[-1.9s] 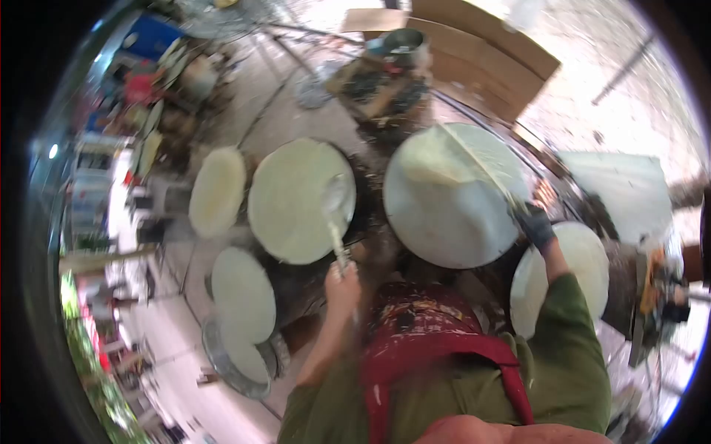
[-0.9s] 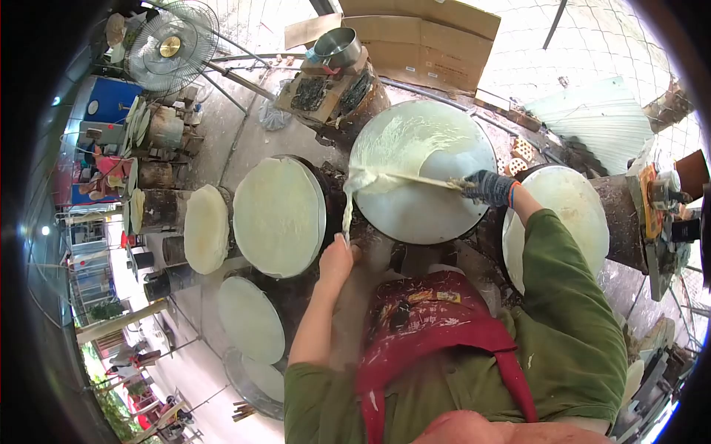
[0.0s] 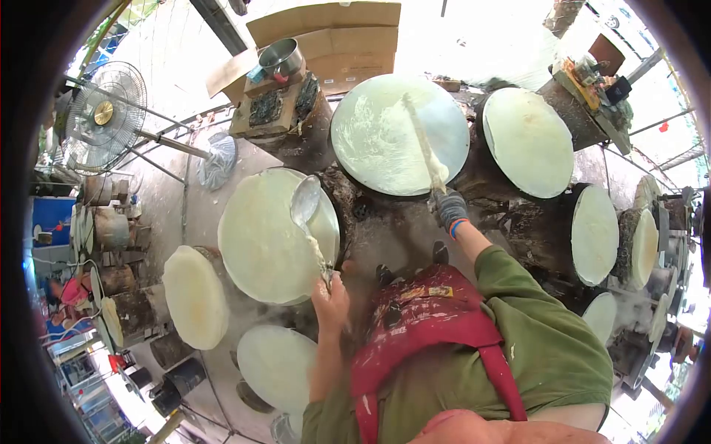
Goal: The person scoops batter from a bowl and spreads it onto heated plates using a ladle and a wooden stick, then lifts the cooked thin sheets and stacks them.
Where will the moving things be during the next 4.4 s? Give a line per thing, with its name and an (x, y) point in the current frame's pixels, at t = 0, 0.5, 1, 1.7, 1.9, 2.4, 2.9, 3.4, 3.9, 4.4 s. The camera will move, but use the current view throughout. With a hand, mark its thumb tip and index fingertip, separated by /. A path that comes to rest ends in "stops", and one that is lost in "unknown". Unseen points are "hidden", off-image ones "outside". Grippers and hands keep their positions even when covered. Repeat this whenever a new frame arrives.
metal ladle: (311, 233) (361, 220) (398, 204) (405, 197) (415, 176) (419, 118) (400, 124) (425, 119) (492, 151) (493, 139)
long flat wooden stick: (425, 150) (434, 157) (439, 153) (472, 120) (464, 126) (452, 154) (446, 149) (501, 169) (572, 116) (639, 130)
thin round cooked sheet: (530, 142) (530, 142) (530, 142) (530, 142) (530, 142) (530, 142) (530, 142) (530, 142) (527, 145) (582, 139)
left hand: (335, 276)/(338, 276) (388, 261)/(392, 264) (428, 245)/(430, 248) (433, 235)/(436, 240) (436, 210)/(439, 218) (424, 131)/(425, 135) (382, 142)/(383, 142) (400, 144)/(421, 144) (481, 186)/(506, 181) (475, 154)/(492, 158)
right hand: (431, 191)/(429, 195) (456, 192)/(458, 191) (481, 180)/(481, 178) (478, 158)/(477, 155) (491, 158)/(484, 158) (467, 183)/(463, 188) (465, 174)/(462, 183) (525, 204)/(528, 198) (576, 152)/(583, 147) (626, 158)/(627, 152)

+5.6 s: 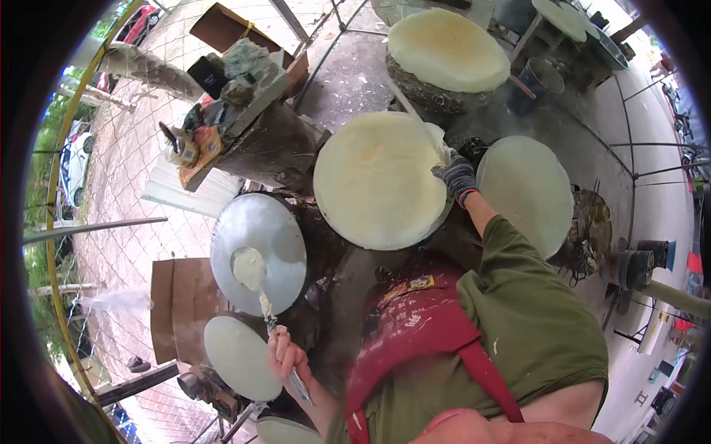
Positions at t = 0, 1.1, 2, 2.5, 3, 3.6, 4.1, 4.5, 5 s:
metal ladle: (263, 302) (316, 401) outside outside outside outside outside outside (238, 300)
long flat wooden stick: (418, 120) (379, 61) outside outside outside outside (435, 442) (394, 374) (308, 232)
thin round cooked sheet: (380, 180) (447, 46) hidden hidden hidden hidden hidden (451, 49) (451, 49)
left hand: (266, 338)/(277, 334) (334, 421)/(335, 413) outside outside (500, 442)/(505, 437) outside outside outside (246, 308)/(262, 305)
right hand: (433, 168)/(444, 147) (435, 60)/(427, 52) outside outside outside/(477, 443) (509, 438)/(501, 438) (471, 420)/(460, 421) (458, 366)/(450, 358) (366, 257)/(364, 242)

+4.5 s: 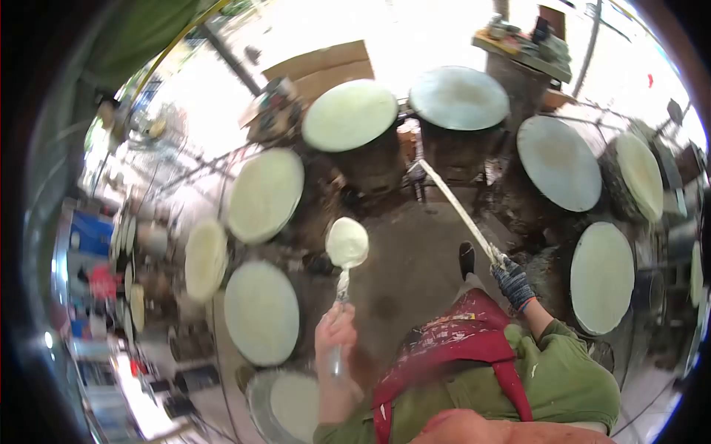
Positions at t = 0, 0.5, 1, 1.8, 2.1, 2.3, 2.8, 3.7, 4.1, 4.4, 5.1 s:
metal ladle: (344, 277) (479, 64) (448, 57) (390, 66) (394, 73) (390, 73) (395, 84) (405, 82) (420, 100) (412, 86) (363, 90)
long flat wooden stick: (459, 211) (521, 111) (486, 92) (478, 91) (459, 83) (478, 89) (459, 84) (465, 87) (464, 96) (453, 85) (447, 118)
left hand: (334, 306)/(347, 308) (478, 69)/(485, 80) (452, 70)/(446, 67) (391, 81)/(390, 84) (397, 88)/(397, 93) (397, 87)/(397, 92) (402, 97)/(402, 101) (408, 89)/(403, 92) (413, 112)/(408, 114) (406, 95)/(403, 99) (367, 106)/(369, 108)
right hand: (495, 268)/(495, 258) (533, 148)/(537, 146) (486, 117)/(490, 119) (488, 106)/(490, 107) (473, 105)/(474, 101) (490, 104)/(489, 109) (480, 93)/(480, 98) (495, 96)/(493, 95) (498, 102)/(493, 104) (454, 100)/(448, 103) (452, 137)/(455, 137)

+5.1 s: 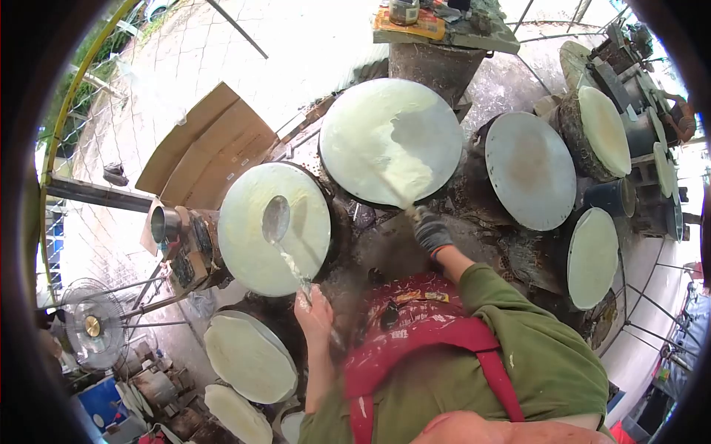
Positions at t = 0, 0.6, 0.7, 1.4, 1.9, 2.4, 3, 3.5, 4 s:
metal ladle: (289, 258) (350, 249) (353, 241) (356, 236) (378, 195) (390, 136) (375, 141) (574, 150) (545, 107)
long flat wooden stick: (397, 189) (440, 149) (429, 183) (459, 144) (439, 143) (448, 202) (435, 189) (582, 193) (562, 179)
left hand: (316, 287)/(319, 288) (379, 272)/(384, 275) (382, 267)/(388, 270) (382, 261)/(388, 267) (400, 224)/(403, 231) (394, 150)/(396, 157) (360, 153)/(368, 160) (570, 154)/(567, 166) (549, 145)/(540, 136)
right hand: (416, 218)/(417, 212) (465, 175)/(466, 173) (464, 199)/(466, 196) (475, 169)/(467, 169) (471, 175)/(466, 171) (448, 227)/(450, 215) (433, 204)/(432, 199) (566, 240)/(570, 233) (557, 216)/(558, 213)

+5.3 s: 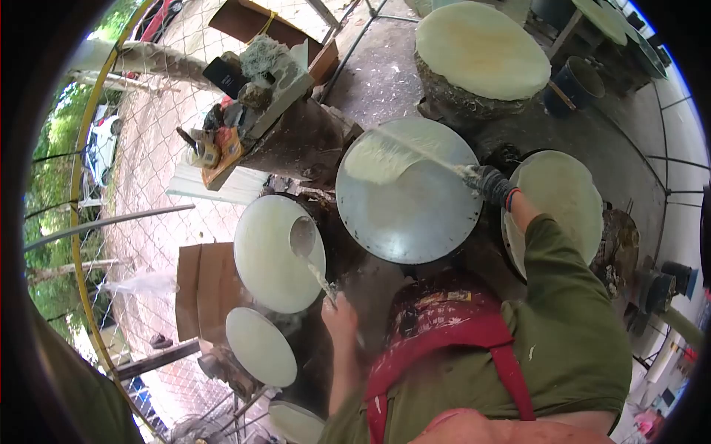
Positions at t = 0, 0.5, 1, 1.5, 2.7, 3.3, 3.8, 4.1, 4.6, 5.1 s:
metal ladle: (315, 270) (329, 286) (332, 242) (380, 284) (336, 335) (363, 328) (349, 346) (362, 331) (368, 297) (398, 214)
long flat wooden stick: (422, 152) (404, 193) (422, 197) (433, 236) (434, 235) (454, 187) (429, 170) (462, 212) (455, 197) (481, 229)
left hand: (340, 294)/(343, 302) (353, 308)/(357, 313) (351, 270)/(345, 275) (383, 321)/(380, 323) (360, 356)/(366, 354) (387, 350)/(390, 347) (376, 364)/(381, 364) (385, 353)/(392, 351) (391, 320)/(396, 322) (403, 228)/(404, 233)
right hand: (460, 175)/(455, 173) (453, 202)/(450, 197) (473, 187)/(469, 183) (492, 239)/(486, 232) (453, 278)/(456, 269) (480, 226)/(486, 213) (469, 220)/(473, 200) (482, 246)/(479, 238) (481, 232)/(478, 224) (485, 267)/(487, 254)

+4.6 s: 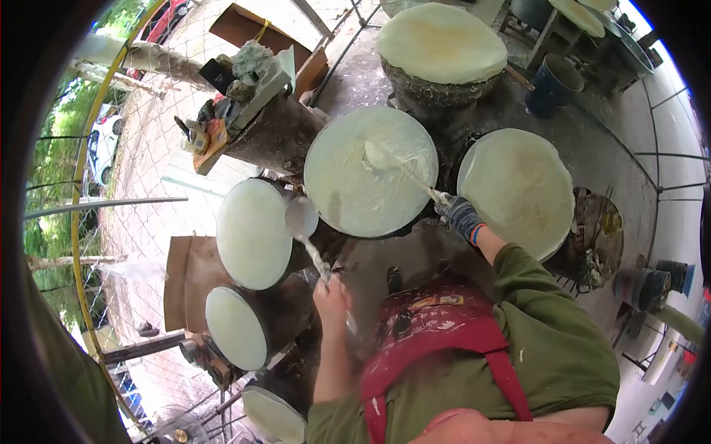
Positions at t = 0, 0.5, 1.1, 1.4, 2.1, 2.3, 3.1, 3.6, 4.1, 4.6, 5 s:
metal ladle: (313, 251) (347, 181) (332, 217) (310, 219) (329, 273) (333, 281) outside outside outside outside outside
long flat wooden stick: (409, 172) (438, 205) (414, 213) (389, 221) (589, 213) (594, 205) (255, 375) outside (228, 402) (269, 443) outside
thin round cooked sheet: (517, 193) (517, 193) (517, 193) (517, 193) (517, 193) (515, 197) (309, 300) (255, 428) (285, 403) (287, 407) (277, 418)
left hand: (334, 274)/(341, 279) (351, 194)/(353, 199) (340, 227)/(340, 228) (292, 241)/(290, 239) (314, 308)/(329, 308) (319, 318)/(333, 314) outside outside outside outside outside
right hand: (436, 205)/(434, 199) (445, 242)/(447, 231) (421, 246)/(424, 236) (399, 258)/(403, 246) (557, 250)/(567, 250) (560, 233)/(569, 236) (303, 386)/(280, 377) outside (252, 400)/(246, 395) (252, 426)/(248, 426) (246, 443)/outside

